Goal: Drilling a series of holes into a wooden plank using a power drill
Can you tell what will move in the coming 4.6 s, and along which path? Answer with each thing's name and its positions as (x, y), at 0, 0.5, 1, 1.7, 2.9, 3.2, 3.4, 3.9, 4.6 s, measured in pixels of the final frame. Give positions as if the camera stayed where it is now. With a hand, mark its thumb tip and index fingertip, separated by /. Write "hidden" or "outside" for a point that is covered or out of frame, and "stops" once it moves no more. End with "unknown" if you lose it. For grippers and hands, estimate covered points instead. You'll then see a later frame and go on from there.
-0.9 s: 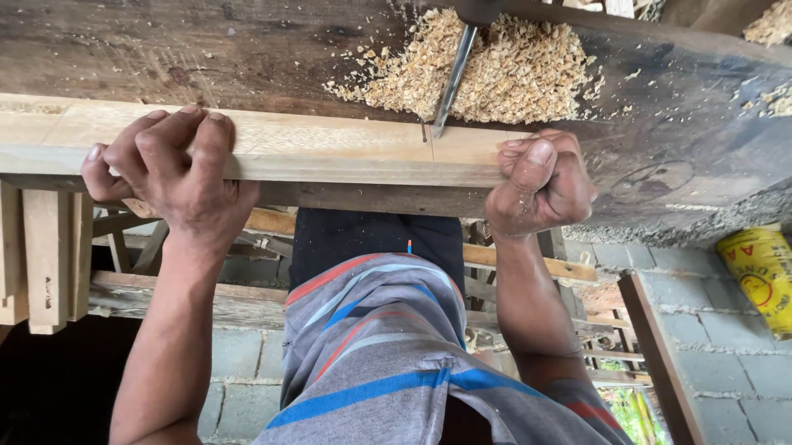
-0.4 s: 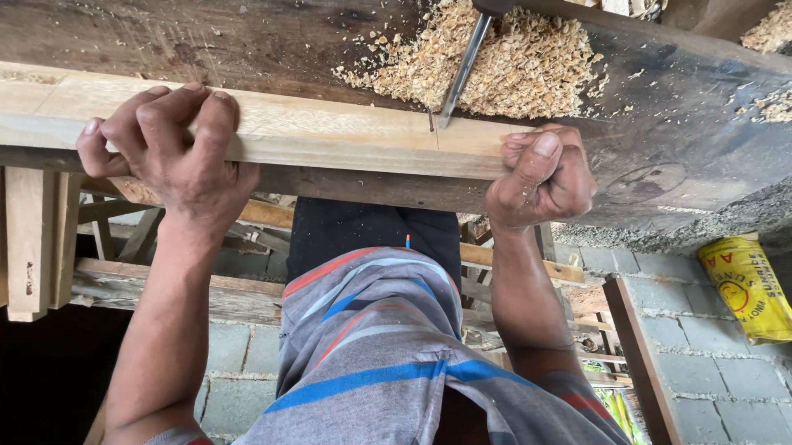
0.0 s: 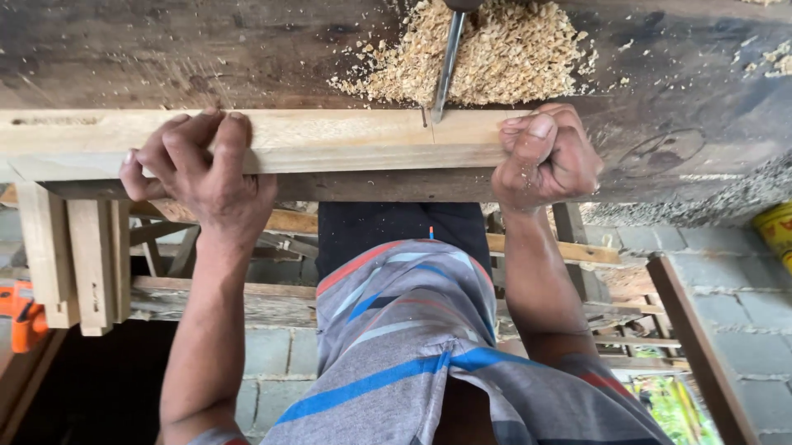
long pale wooden plank: (295, 140) (295, 134) (297, 128) (284, 125) (324, 164) (313, 152) (305, 143) (305, 135) (307, 131)
left hand: (232, 149)/(244, 127) (233, 150)/(245, 124) (228, 139)/(242, 115) (322, 109)/(328, 92) (299, 136)/(303, 142) (266, 123)/(284, 126) (264, 113)/(275, 122) (267, 109)/(271, 117) (266, 104)/(272, 114)
right hand: (546, 120)/(513, 139) (547, 114)/(520, 137) (557, 110)/(522, 128) (564, 112)/(540, 135) (555, 187)/(513, 175) (541, 161)/(498, 161) (535, 152)/(494, 153) (533, 140)/(489, 144) (532, 137)/(490, 141)

